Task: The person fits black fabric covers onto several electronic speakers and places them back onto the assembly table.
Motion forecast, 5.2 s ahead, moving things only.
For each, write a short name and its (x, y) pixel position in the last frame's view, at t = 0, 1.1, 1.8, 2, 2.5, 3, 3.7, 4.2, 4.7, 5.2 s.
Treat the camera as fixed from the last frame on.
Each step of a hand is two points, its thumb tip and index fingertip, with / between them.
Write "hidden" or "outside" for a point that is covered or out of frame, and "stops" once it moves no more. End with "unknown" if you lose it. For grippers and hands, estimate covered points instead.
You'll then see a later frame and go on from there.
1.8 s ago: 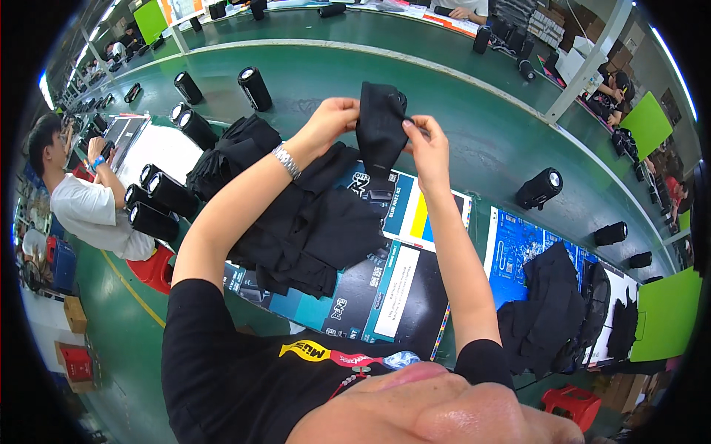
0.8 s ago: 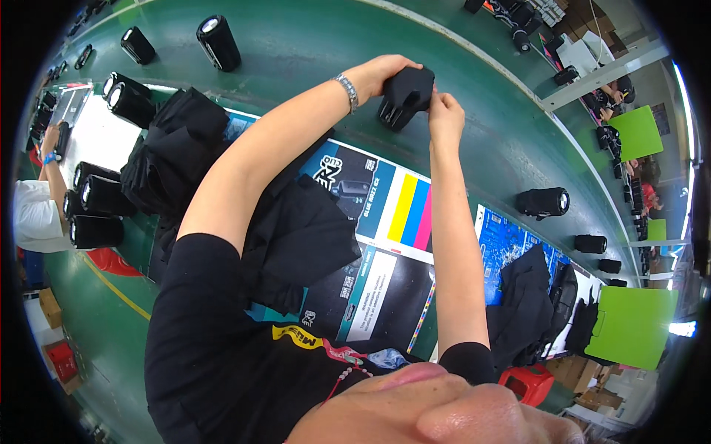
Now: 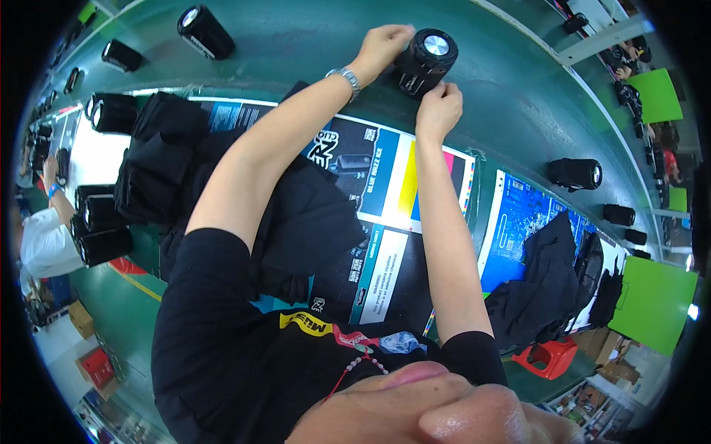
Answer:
black cylindrical speaker: (425, 63) (426, 89) (449, 82) (446, 82) (455, 93) (459, 88) (492, 107) (544, 214) stops
black fabric cover: (423, 67) (512, 231) (564, 149) (550, 140) (598, 178) (558, 122) (505, 122) (549, 273) stops
black fabric cover: hidden hidden hidden hidden hidden hidden (276, 116) (306, 102) (257, 132) (288, 217)
black fabric cover: hidden hidden hidden hidden hidden hidden hidden hidden (320, 220) (441, 242)
left hand: (404, 24)/(411, 31) (362, 31)/(409, 36) (459, 37)/(444, 38) (450, 46)/(429, 55) (506, 77)/(485, 63) (457, 12)/(468, 26) (473, 60)/(467, 68) (313, 120)/(289, 97) (225, 135)/(247, 120) (263, 218)/(275, 187)
right hand: (439, 78)/(436, 84) (484, 88)/(430, 88) (435, 75)/(473, 59) (438, 79)/(469, 61) (452, 77)/(459, 67) (523, 44)/(484, 42) (502, 78)/(487, 78) (530, 140)/(517, 141) (325, 208)/(329, 189) (469, 174)/(445, 173)

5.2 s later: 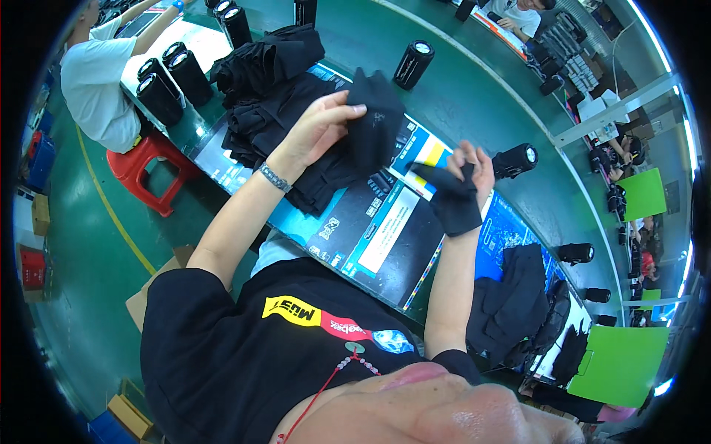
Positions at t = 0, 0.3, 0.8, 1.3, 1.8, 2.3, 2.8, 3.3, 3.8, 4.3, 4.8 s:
black cylindrical speaker: (413, 64) (413, 64) (413, 64) (413, 64) (413, 64) (413, 64) (470, 82) (481, 102) (516, 110) (526, 109) (525, 109)
black fabric cover: (373, 120) (422, 143) (410, 199) (430, 139) (447, 69) (460, 83) (464, 98) (471, 113) (498, 106) (515, 103) (511, 111)
black fabric cover: (451, 200) (438, 225) (441, 239) (442, 208) (440, 112) (452, 134) (454, 149) (455, 160) (458, 161) (467, 155) (468, 158)
black fabric cover: hidden (402, 221) (410, 238) (422, 199) hidden hidden hidden hidden hidden hidden hidden
left hand: (364, 108)/(374, 102) (402, 152)/(406, 138) (390, 151)/(400, 165) (412, 106)/(422, 114) (438, 56)/(437, 59) (449, 69)/(444, 79) (456, 95)/(455, 101) (453, 106)/(451, 105) (483, 105)/(478, 89) (474, 75)/(472, 76) (487, 102)/(480, 101)
right hand: (479, 150)/(464, 146) (433, 160)/(423, 154) (425, 192)/(426, 186) (446, 137)/(444, 136) (466, 75)/(468, 81) (466, 100)/(463, 102) (472, 115)/(471, 119) (472, 129)/(473, 128) (478, 125)/(476, 133) (468, 116)/(479, 109) (471, 118)/(478, 118)

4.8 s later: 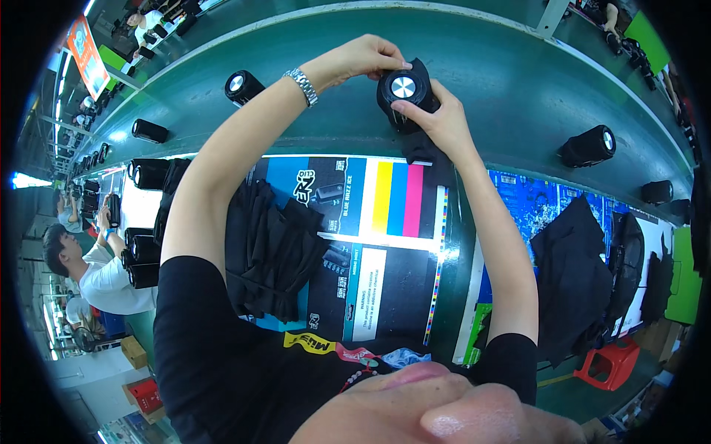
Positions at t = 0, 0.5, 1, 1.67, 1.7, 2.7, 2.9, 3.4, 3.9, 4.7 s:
black cylindrical speaker: (404, 100) (440, 118) (466, 116) (461, 111) (461, 113) (351, 324) stops
black fabric cover: (409, 94) (462, 95) (469, 101) (460, 115) (460, 117) (356, 318) stops
black fabric cover: (429, 155) (443, 154) hidden hidden hidden (349, 171) (370, 176) (377, 181) (360, 170) (370, 63)
left hand: (411, 64)/(406, 66) (431, 74)/(424, 62) (429, 40)/(448, 58) (433, 71)/(447, 87) (433, 73)/(445, 88) (324, 153)/(336, 154) (342, 158)/(353, 153) (354, 164)/(364, 157) (326, 149)/(345, 149) (346, 53)/(352, 58)
right hand: (399, 106)/(415, 90) (423, 102)/(438, 84) (465, 47)/(452, 61) (483, 81)/(475, 92) (489, 83)/(482, 93) (368, 187)/(365, 179) (384, 181)/(385, 169) (397, 172)/(382, 168) (390, 147)/(378, 143) (387, 39)/(392, 47)

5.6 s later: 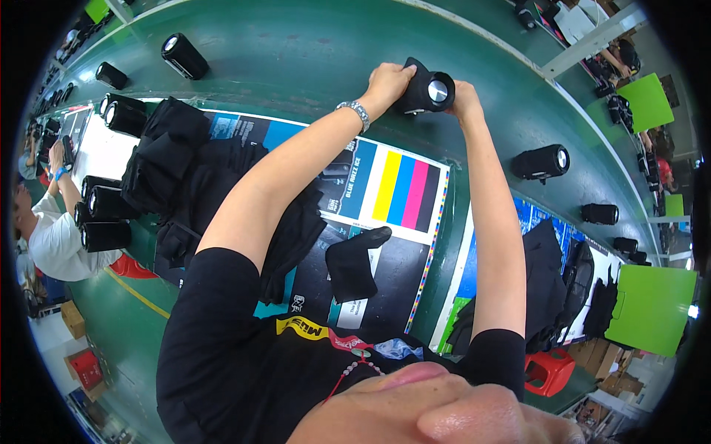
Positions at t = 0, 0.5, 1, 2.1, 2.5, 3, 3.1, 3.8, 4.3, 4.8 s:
black cylindrical speaker: (428, 93) (432, 87) (472, 111) (465, 117) (481, 130) (485, 128) (486, 126) (524, 166) stops
black fabric cover: (419, 89) (429, 91) (473, 119) (481, 101) (517, 119) (492, 110) (488, 122) (522, 167) stops
left hand: (414, 68)/(412, 81) (407, 72)/(406, 74) (469, 91)/(449, 64) (435, 70)/(428, 65) (457, 82)/(448, 74) (438, 48)/(457, 72) (440, 57)/(460, 81) (420, 79)/(421, 85) (358, 245)/(346, 229) (316, 232)/(347, 226)
right hand: (440, 84)/(438, 91) (440, 99)/(434, 101) (449, 91)/(448, 100) (415, 102)/(432, 85) (430, 98)/(436, 85) (493, 66)/(455, 63) (492, 72)/(459, 69) (514, 139)/(490, 134) (372, 232)/(377, 228) (378, 238)/(374, 227)

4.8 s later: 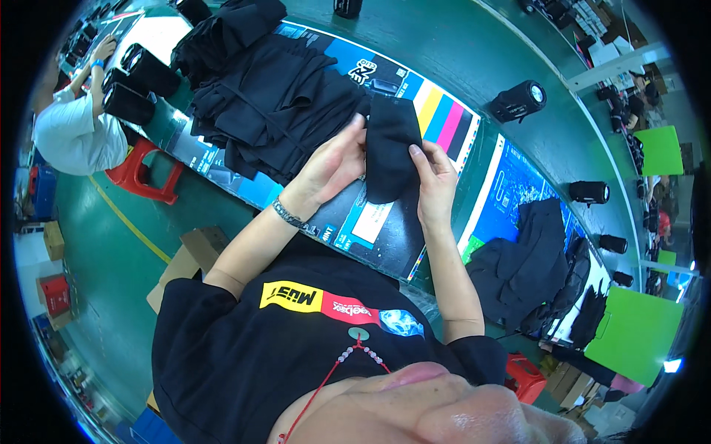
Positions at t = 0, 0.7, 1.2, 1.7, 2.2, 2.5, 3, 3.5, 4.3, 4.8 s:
black cylindrical speaker: (348, 7) (348, 7) (348, 7) (348, 7) (348, 7) (348, 7) (411, 19) (419, 22) (447, 30) (449, 29)
black fabric cover: (391, 148) (385, 139) outside outside outside (391, 3) (412, 11) (418, 33) (438, 40) (437, 34)
left hand: (363, 121)/(390, 127) (376, 124)/(391, 110) outside outside outside outside outside/(414, 6) (418, 18)/(419, 25) outside/(446, 16) outside/(453, 18)
right hand: (415, 148)/(412, 140) (427, 145)/(424, 134) outside outside outside outside/(425, 7) (432, 18)/(426, 26) (438, 38)/(434, 45) (453, 47)/(449, 50) (471, 48)/(437, 48)

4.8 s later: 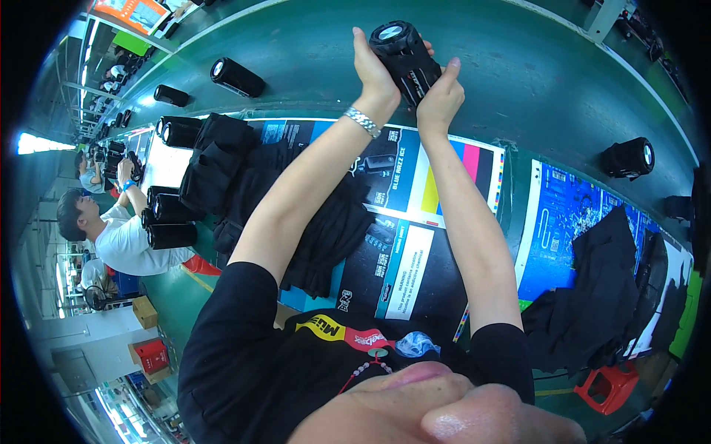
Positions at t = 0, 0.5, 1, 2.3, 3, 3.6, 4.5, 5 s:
black cylindrical speaker: (407, 63) (392, 77) (399, 50) (429, 68) (462, 75) (501, 73) stops
black fabric cover: (408, 65) (391, 79) (415, 48) (430, 32) (464, 74) (500, 76) stops
bunch of black fabric covers: (339, 225) (339, 225) (339, 225) (339, 225) (339, 225) (339, 225) (335, 203) (367, 181)
left hand: (357, 29)/(418, 32) (366, 53)/(398, 48) (328, 44)/(363, 33) (405, 34)/(401, 32) (430, 26)/(457, 45) (385, 30)/(394, 43) (313, 220)/(297, 192) (326, 230)/(310, 195)
right hand: (456, 59)/(422, 74) (440, 54)/(416, 71) (398, 48)/(435, 35) (431, 42)/(429, 50) (487, 32)/(461, 40) (544, 79)/(526, 81) (351, 180)/(361, 171) (407, 139)/(395, 135)

